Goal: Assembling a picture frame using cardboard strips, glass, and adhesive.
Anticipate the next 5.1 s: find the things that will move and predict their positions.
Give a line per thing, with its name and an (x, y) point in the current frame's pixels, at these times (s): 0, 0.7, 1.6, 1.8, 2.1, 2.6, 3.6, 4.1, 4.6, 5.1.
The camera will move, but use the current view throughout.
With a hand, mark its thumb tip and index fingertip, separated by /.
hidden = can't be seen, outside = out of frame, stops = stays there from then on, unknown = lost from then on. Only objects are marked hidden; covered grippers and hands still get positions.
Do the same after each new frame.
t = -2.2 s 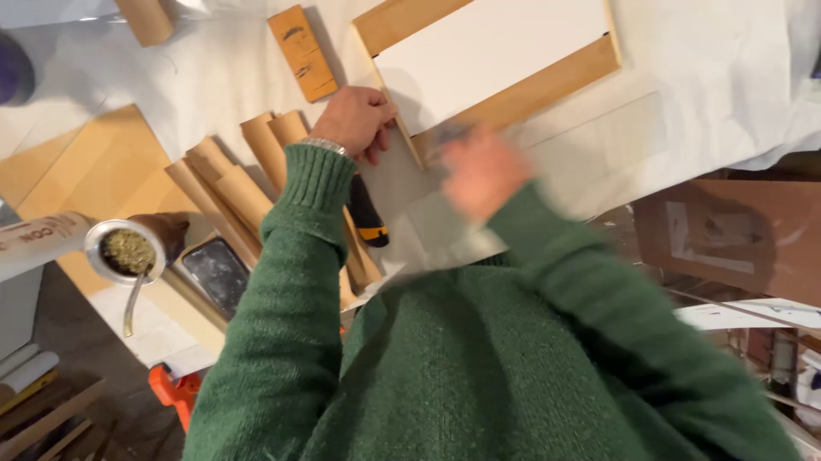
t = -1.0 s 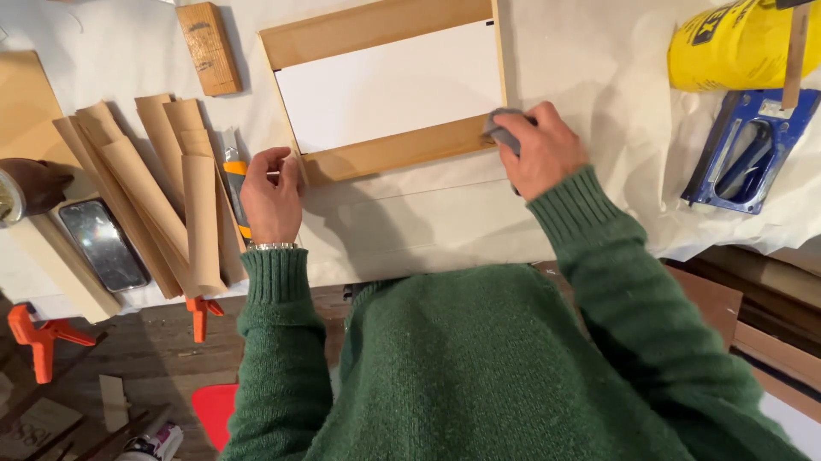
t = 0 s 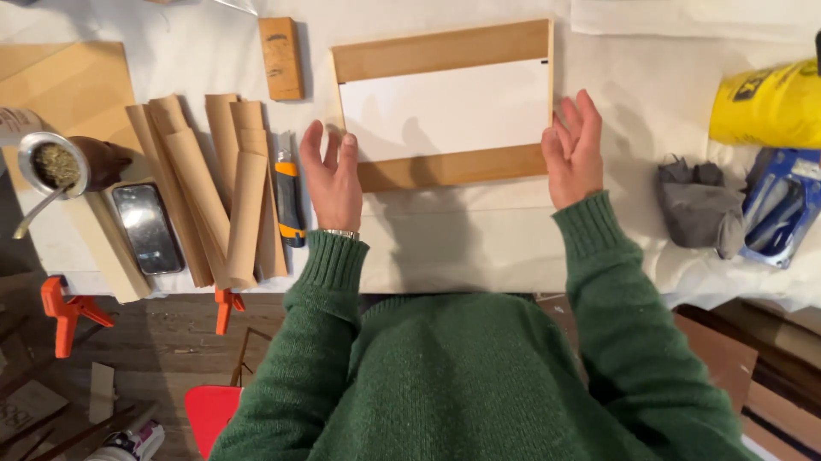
wooden picture frame with white backing: (445, 108) (432, 159) (403, 71) (402, 68) (391, 76) stops
black and orange utility knife: (289, 192) (289, 192) (289, 192) (289, 192) (289, 192) (289, 192) (289, 192) (289, 192) (252, 177) (260, 249)
foam brush with wooden handle: (813, 116) (813, 116) (813, 116) (813, 116) (813, 116) (813, 116) (813, 116) (813, 116) (813, 116) outside
left hand: (347, 140)/(316, 125) (407, 260)/(413, 265) (415, 200)/(436, 188) (417, 190)/(438, 188) (419, 234)/(425, 247) (334, 300)/(338, 324) (290, 288)/(294, 287) (326, 240)/(324, 227) (261, 196)/(242, 195) (263, 263)/(249, 255)
right hand: (547, 132)/(580, 94) (519, 69)/(538, 38) (480, 128)/(503, 76) (479, 136)/(501, 86) (474, 129)/(496, 85) (256, 377)/(271, 351) (459, 237)/(455, 243) (500, 262)/(500, 261) (788, 168)/(819, 154) outside

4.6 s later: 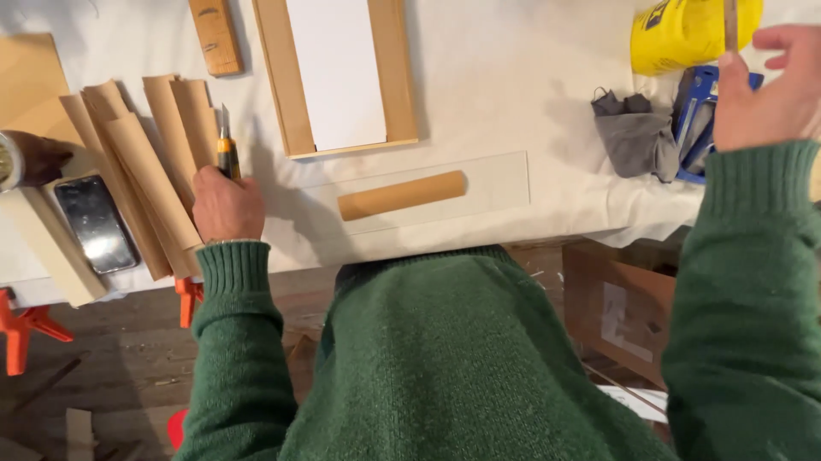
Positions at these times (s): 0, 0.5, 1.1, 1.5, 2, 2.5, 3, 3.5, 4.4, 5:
black and orange utility knife: (227, 154) (234, 221) (308, 225) (336, 220) (350, 211) (340, 214) (329, 215) (324, 213) (297, 208) (256, 202)
foam brush with wooden handle: (731, 23) outside outside outside (550, 121) (484, 195) (420, 196) (427, 192) (475, 192) (486, 191)
left hand: (240, 178)/(221, 179) (247, 239)/(232, 234) (310, 244)/(284, 231) (332, 240)/(321, 213) (353, 232)/(349, 197) (337, 229)/(344, 199) (331, 232)/(336, 203) (324, 234)/(329, 202) (297, 231)/(291, 188) (256, 224)/(242, 188)
right hand: (735, 83)/(760, 62) outside outside (816, 5)/outside (602, 103)/(595, 107) (479, 193)/(489, 192) (428, 199)/(432, 190) (439, 193)/(442, 184) (486, 199)/(494, 188) (493, 207)/(490, 201)

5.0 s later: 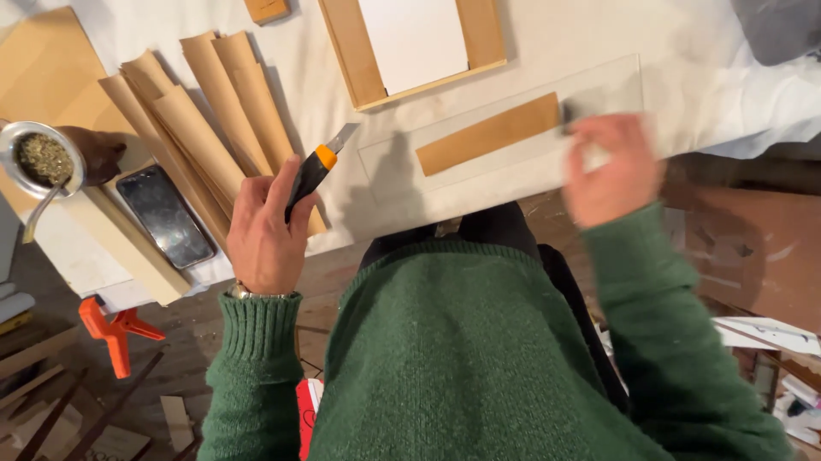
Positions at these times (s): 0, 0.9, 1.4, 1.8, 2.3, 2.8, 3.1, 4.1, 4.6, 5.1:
brown paper strip: (488, 133) (488, 133) (488, 133) (488, 133) (488, 133) (488, 133) (488, 133) (488, 133) (507, 127) (517, 124)
black and orange utility knife: (312, 173) (287, 186) (292, 180) (296, 180) (300, 160) (313, 159) (323, 163) (351, 144) stops
foam brush with wooden handle: (572, 123) (480, 145) (411, 169) (428, 170) (399, 179) (466, 157) outside outside hidden hidden
left hand: (312, 199)/(292, 160) (296, 208)/(270, 172) (301, 204)/(274, 168) (303, 205)/(278, 170) (305, 184)/(275, 146) (326, 187)/(279, 152) (330, 191)/(295, 164) (417, 183)/(395, 173) (394, 182)/(368, 167) (390, 176)/(367, 157)
right hand: (581, 141)/(580, 134) (474, 186)/(462, 170) (421, 210)/(401, 194) (448, 176)/(442, 172) (424, 192)/(422, 195) (488, 160)/(477, 161) outside (605, 92)/(578, 98) (591, 99)/(582, 102) (592, 101)/(583, 95)

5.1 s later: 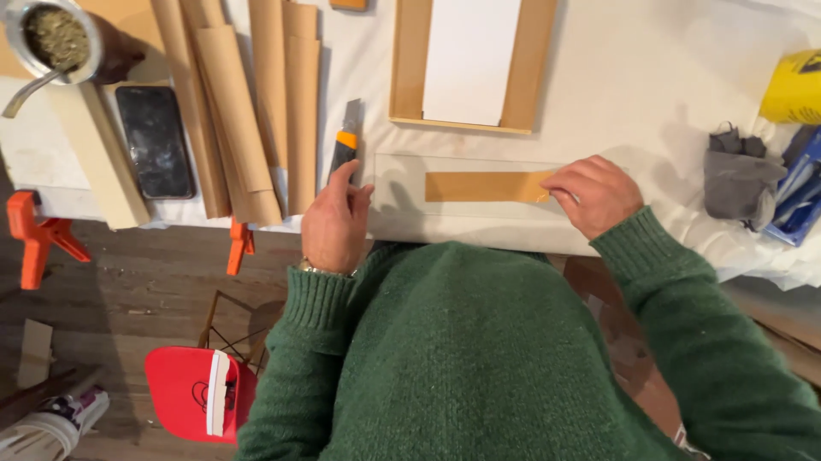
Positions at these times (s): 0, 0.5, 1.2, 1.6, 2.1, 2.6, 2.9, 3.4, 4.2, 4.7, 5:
brown paper strip: (491, 187) (450, 144) (459, 118) (456, 121) (453, 121) (452, 121) (452, 121) (450, 120) (451, 121) (460, 121) (461, 121)
left hand: (369, 188)/(354, 164) (353, 153)/(374, 150) (376, 117)/(368, 102) (381, 124)/(378, 103) (380, 124)/(382, 104) (381, 126)/(381, 105) (381, 126)/(382, 105) (380, 126)/(381, 104) (380, 136)/(382, 104) (416, 194)/(401, 135) (426, 201)/(417, 143)
right hand: (554, 191)/(549, 184) (532, 94)/(529, 80) (538, 137)/(540, 133) (529, 139)/(534, 136) (527, 137)/(534, 136) (526, 136)/(534, 137) (525, 136)/(533, 137) (525, 136)/(532, 137) (526, 137)/(533, 137) (535, 133)/(538, 135) (534, 131)/(536, 132)

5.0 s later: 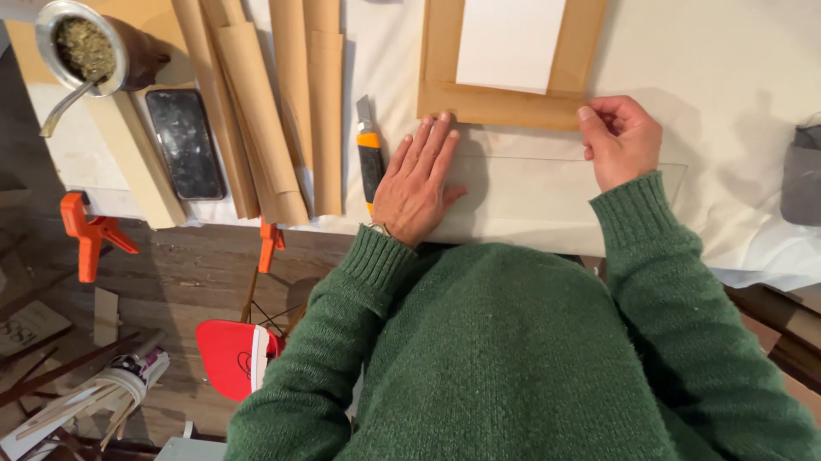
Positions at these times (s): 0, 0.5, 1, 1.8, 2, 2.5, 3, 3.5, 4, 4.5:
grey cloth rag: (802, 177) (802, 177) (802, 177) (802, 177) (802, 177) (777, 152) (744, 215) (614, 212) (394, 97) (416, 108)
brown paper strip: (502, 106) (495, 106) (495, 109) (478, 102) (463, 92) stops
left hand: (461, 192)/(452, 130) (518, 213)/(529, 156) (487, 174)/(462, 113) (563, 210)/(551, 192) (560, 215)/(546, 226) (576, 206)/(545, 224) (813, 267)/(806, 185) (597, 262)/(562, 237) outside/(370, 7) outside
right hand: (584, 111)/(587, 111) (578, 108)/(581, 108) (575, 111)/(577, 111) (544, 120)/(576, 109) (578, 126)/(611, 110) (762, 170)/outside outside (638, 202)/(644, 167) (399, 131)/(400, 96) (421, 133)/(425, 105)

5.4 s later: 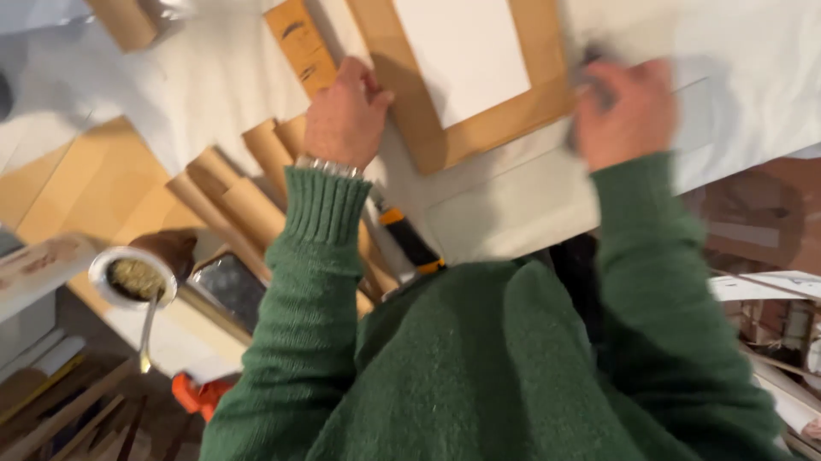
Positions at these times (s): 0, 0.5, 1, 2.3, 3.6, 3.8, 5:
wooden picture frame with white backing: (462, 51) (462, 51) (462, 51) (462, 51) (462, 51) (462, 51) (480, 3)
grey cloth rag: (588, 87) (547, 87) (570, 91) (420, 161) (569, 95) (522, 121) outside
brown paper strip: (494, 127) (494, 127) (494, 127) (494, 127) (494, 127) (494, 127) (512, 128)
left hand: (388, 94)/(368, 85) (387, 89)/(372, 90) (387, 85)/(376, 94) (397, 77)/(385, 92) (391, 81)/(385, 92) (387, 83)/(380, 95) (375, 78)/(345, 61)
right hand: (548, 111)/(550, 94) (540, 119)/(535, 93) (565, 104)/(564, 84) (436, 164)/(431, 140) (577, 102)/(576, 80) (530, 145)/(518, 121) outside

